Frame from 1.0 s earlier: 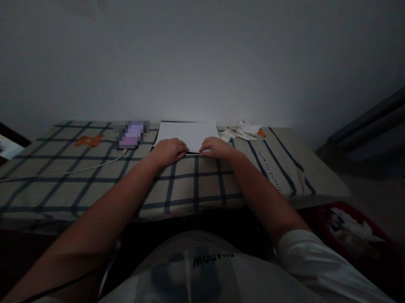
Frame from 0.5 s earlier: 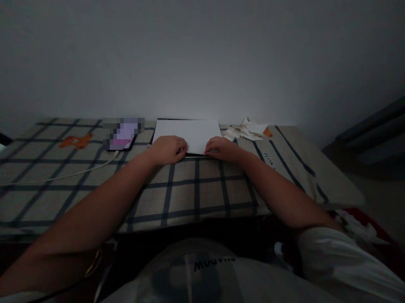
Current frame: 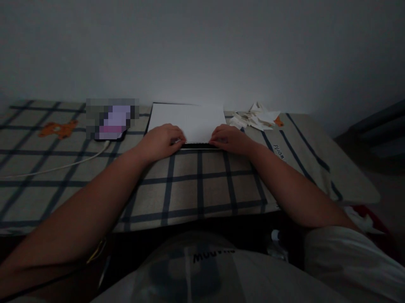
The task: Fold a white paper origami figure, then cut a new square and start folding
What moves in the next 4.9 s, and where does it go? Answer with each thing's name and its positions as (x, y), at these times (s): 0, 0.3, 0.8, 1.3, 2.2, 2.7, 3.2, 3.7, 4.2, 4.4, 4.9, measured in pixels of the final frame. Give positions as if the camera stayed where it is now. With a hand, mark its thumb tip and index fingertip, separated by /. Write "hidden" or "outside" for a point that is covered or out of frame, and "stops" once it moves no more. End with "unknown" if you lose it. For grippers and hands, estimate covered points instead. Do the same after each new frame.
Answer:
left hand: (184, 142)/(184, 144) (180, 142)/(181, 142) (185, 140)/(181, 143) (186, 140)/(178, 143) (191, 142)/(194, 141) (211, 162)/(210, 148) (211, 162)/(211, 146) (212, 163)/(211, 145) (212, 162)/(211, 145) (212, 162)/(211, 144) (223, 162)/(217, 144)
right hand: (210, 143)/(211, 147) (212, 141)/(215, 145) (212, 140)/(218, 144) (213, 139)/(219, 144) (210, 141)/(215, 143) (212, 139)/(216, 142) (214, 139)/(218, 142) (216, 139)/(218, 142) (221, 140)/(225, 142) (223, 139)/(227, 142) (225, 140)/(228, 143)

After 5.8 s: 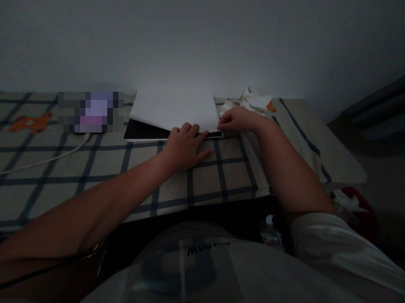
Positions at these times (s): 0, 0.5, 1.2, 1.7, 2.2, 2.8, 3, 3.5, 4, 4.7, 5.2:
left hand: (212, 150)/(207, 132) (213, 152)/(214, 132) (215, 157)/(216, 137) stops

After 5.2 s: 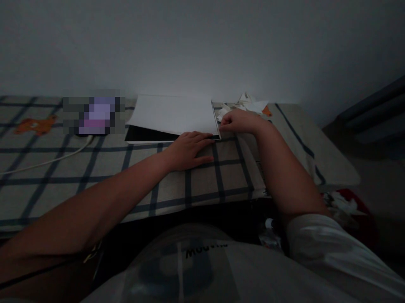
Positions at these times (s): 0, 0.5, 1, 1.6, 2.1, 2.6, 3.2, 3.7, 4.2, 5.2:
left hand: (213, 158)/(215, 142) (212, 159)/(213, 143) (209, 155)/(210, 141) (208, 155)/(209, 140) (205, 150)/(199, 146) (204, 151)/(200, 145) (205, 151)/(202, 144) (205, 151)/(199, 148) (205, 151)/(199, 148) (205, 151)/(198, 142)
right hand: (221, 131)/(223, 134) (218, 134)/(220, 136) (217, 131)/(216, 132) (211, 136)/(210, 140) (214, 135)/(214, 140) (207, 138)/(206, 141) (206, 138)/(209, 140) (218, 136)/(220, 138) (222, 132)/(228, 136) (220, 139)/(222, 143)

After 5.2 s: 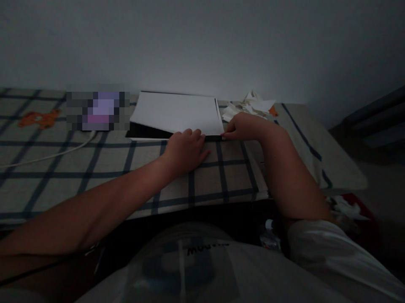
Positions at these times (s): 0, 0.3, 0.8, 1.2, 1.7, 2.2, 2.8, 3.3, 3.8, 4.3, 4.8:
right hand: (224, 138)/(226, 142) (227, 130)/(231, 135) (219, 136)/(219, 140) (211, 137)/(214, 141) (211, 137)/(217, 143) (209, 136)/(208, 140) (209, 133)/(205, 135) (210, 136)/(208, 138) (212, 132)/(207, 136) (208, 136)/(207, 139) (208, 136)/(206, 139)

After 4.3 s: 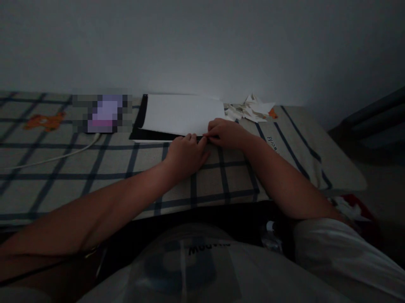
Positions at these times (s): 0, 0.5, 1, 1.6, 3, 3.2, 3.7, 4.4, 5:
left hand: (208, 151)/(203, 139) (206, 151)/(198, 142) (195, 156)/(192, 142) (195, 156)/(193, 141) (190, 158)/(190, 141) (190, 158)/(190, 141) (190, 158)/(190, 142) (187, 157)/(188, 139) (181, 151)/(179, 139)
right hand: (210, 138)/(208, 141) (209, 138)/(207, 141) (208, 138)/(207, 142) (203, 139)/(197, 138) stops

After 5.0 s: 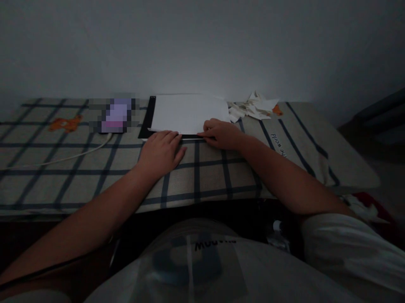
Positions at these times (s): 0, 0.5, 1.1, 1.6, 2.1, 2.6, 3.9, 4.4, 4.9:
left hand: (186, 148)/(184, 138) (186, 148)/(180, 136) (186, 149)/(180, 136) (183, 151)/(178, 135) (178, 150)/(164, 133) (179, 150)/(172, 133) (186, 153)/(185, 137) (186, 154)/(185, 137) (186, 150)/(180, 134)

